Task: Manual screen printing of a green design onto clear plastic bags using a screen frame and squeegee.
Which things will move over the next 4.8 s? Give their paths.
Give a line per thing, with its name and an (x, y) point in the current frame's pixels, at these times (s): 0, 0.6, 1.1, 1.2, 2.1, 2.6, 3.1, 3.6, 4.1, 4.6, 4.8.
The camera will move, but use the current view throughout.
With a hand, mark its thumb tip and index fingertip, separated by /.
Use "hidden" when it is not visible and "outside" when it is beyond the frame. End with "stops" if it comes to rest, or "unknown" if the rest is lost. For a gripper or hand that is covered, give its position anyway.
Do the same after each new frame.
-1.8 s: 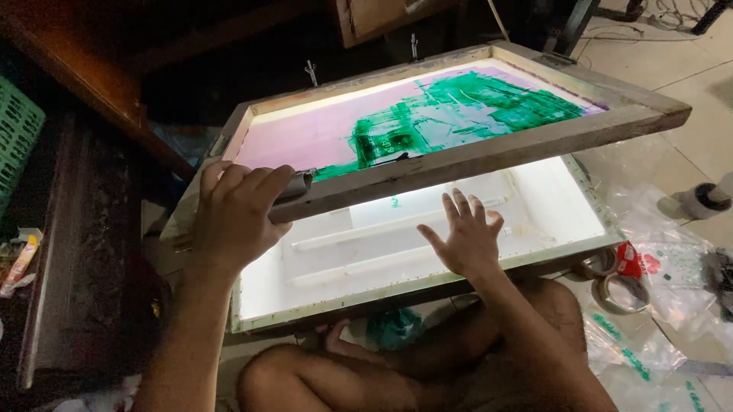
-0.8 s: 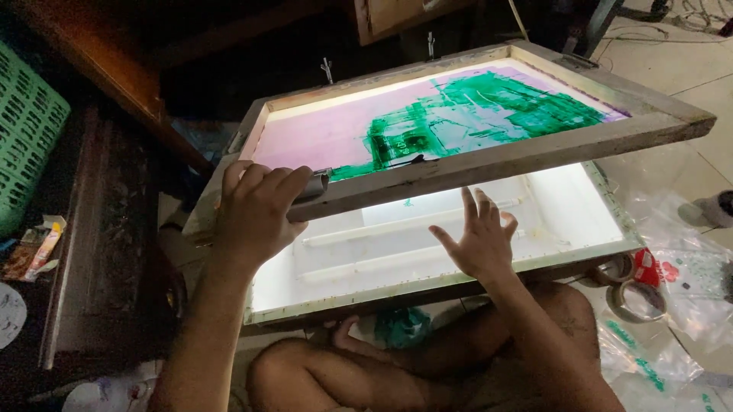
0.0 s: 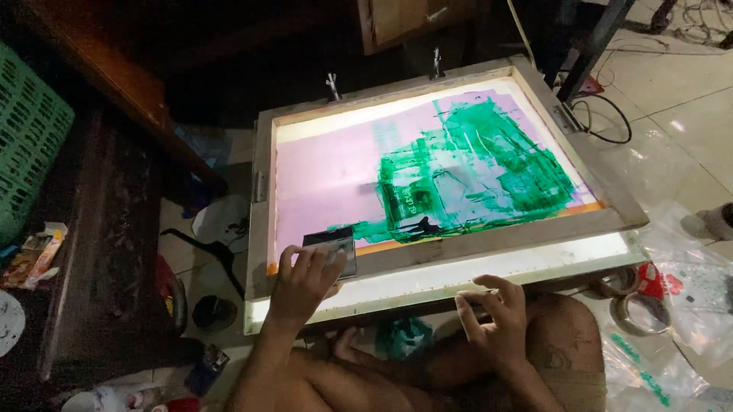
small metal squeegee: (331, 252) (335, 248) (366, 211) (393, 216) (429, 238) (427, 201) (425, 194) (400, 164) (405, 196) (416, 231) (415, 244)
left hand: (331, 279)/(341, 249) (342, 278)/(342, 251) (366, 225)/(371, 210) (399, 220)/(405, 208) (439, 288)/(436, 268) (434, 284)/(428, 278) (438, 278)/(430, 254) (434, 277)/(428, 252) (431, 273)/(430, 253) (431, 280)/(430, 260) (430, 284)/(428, 260)
right hand: (461, 302)/(463, 296) (382, 295)/(380, 289) (413, 256)/(404, 232) (429, 232)/(409, 203) (450, 243)/(433, 232) (451, 202)/(434, 192) (449, 192)/(434, 180) (420, 162)/(409, 156) (422, 187)/(416, 196) (428, 236)/(423, 233) (428, 248)/(421, 237)

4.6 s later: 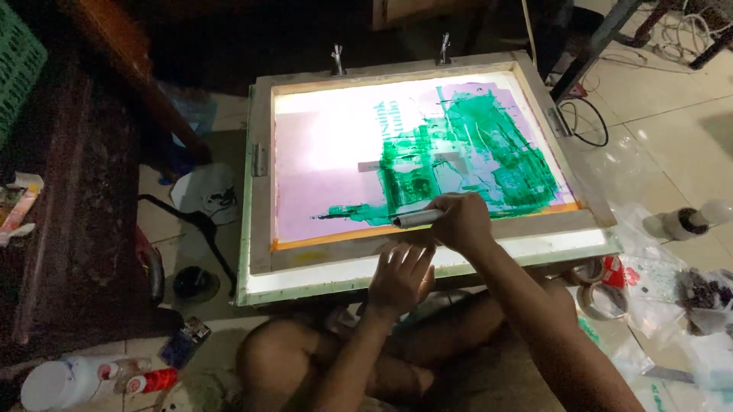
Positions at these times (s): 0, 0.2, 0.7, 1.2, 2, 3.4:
wooden screen printing frame: (418, 160) (418, 160) (418, 160) (418, 160) (427, 158) (459, 151)
small metal squeegee: (419, 217) (419, 231) (413, 214) (369, 229) (370, 222) (390, 202)
left hand: (432, 267)/(433, 247) (430, 271)/(430, 247) (419, 269)/(420, 264) (373, 259)/(372, 230) (380, 257)/(378, 233) (377, 220)/(390, 199)
right hand: (431, 223)/(427, 220) (431, 236)/(425, 224) (431, 221)/(416, 212) (405, 258)/(387, 235) (450, 248)/(452, 247) (472, 215)/(475, 221)

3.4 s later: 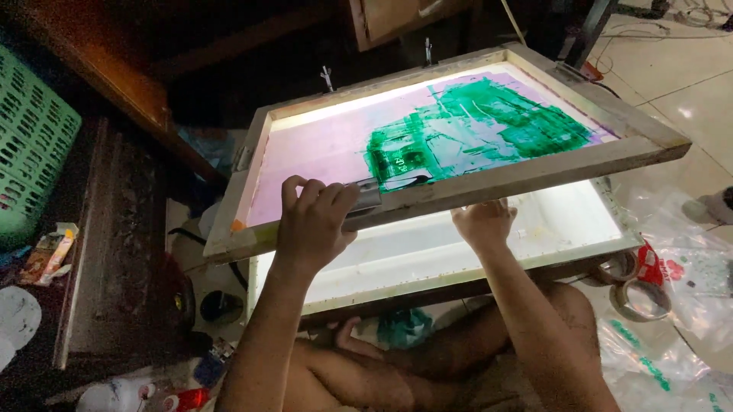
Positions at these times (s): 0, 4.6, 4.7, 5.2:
wooden screen printing frame: (424, 140) (427, 157) (423, 162) (424, 168)
small metal squeegee: (359, 198) (342, 212) (354, 207) (366, 205)
clear plastic bag: hidden outside outside (553, 266)
left hand: (350, 218)/(355, 195) (332, 243)/(342, 215) (344, 235)/(350, 212) (362, 225)/(366, 200)
right hand: (461, 204)/(466, 210) outside outside (584, 287)/(595, 296)

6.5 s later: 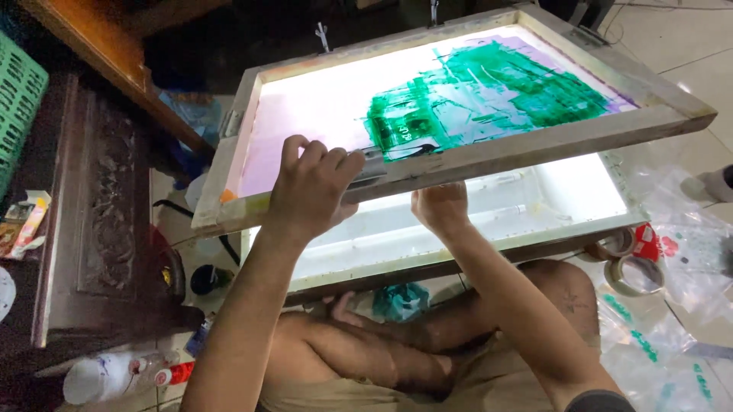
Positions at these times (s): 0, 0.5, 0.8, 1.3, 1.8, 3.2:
clear plastic bag: (401, 206) (426, 200) (423, 201) (424, 203) (420, 201) (417, 203)
right hand: (425, 187)/(425, 193) (448, 186)/(460, 172) (449, 186)/(462, 174) (450, 191)/(462, 181) (444, 196)/(455, 187) (434, 193)/(455, 188)

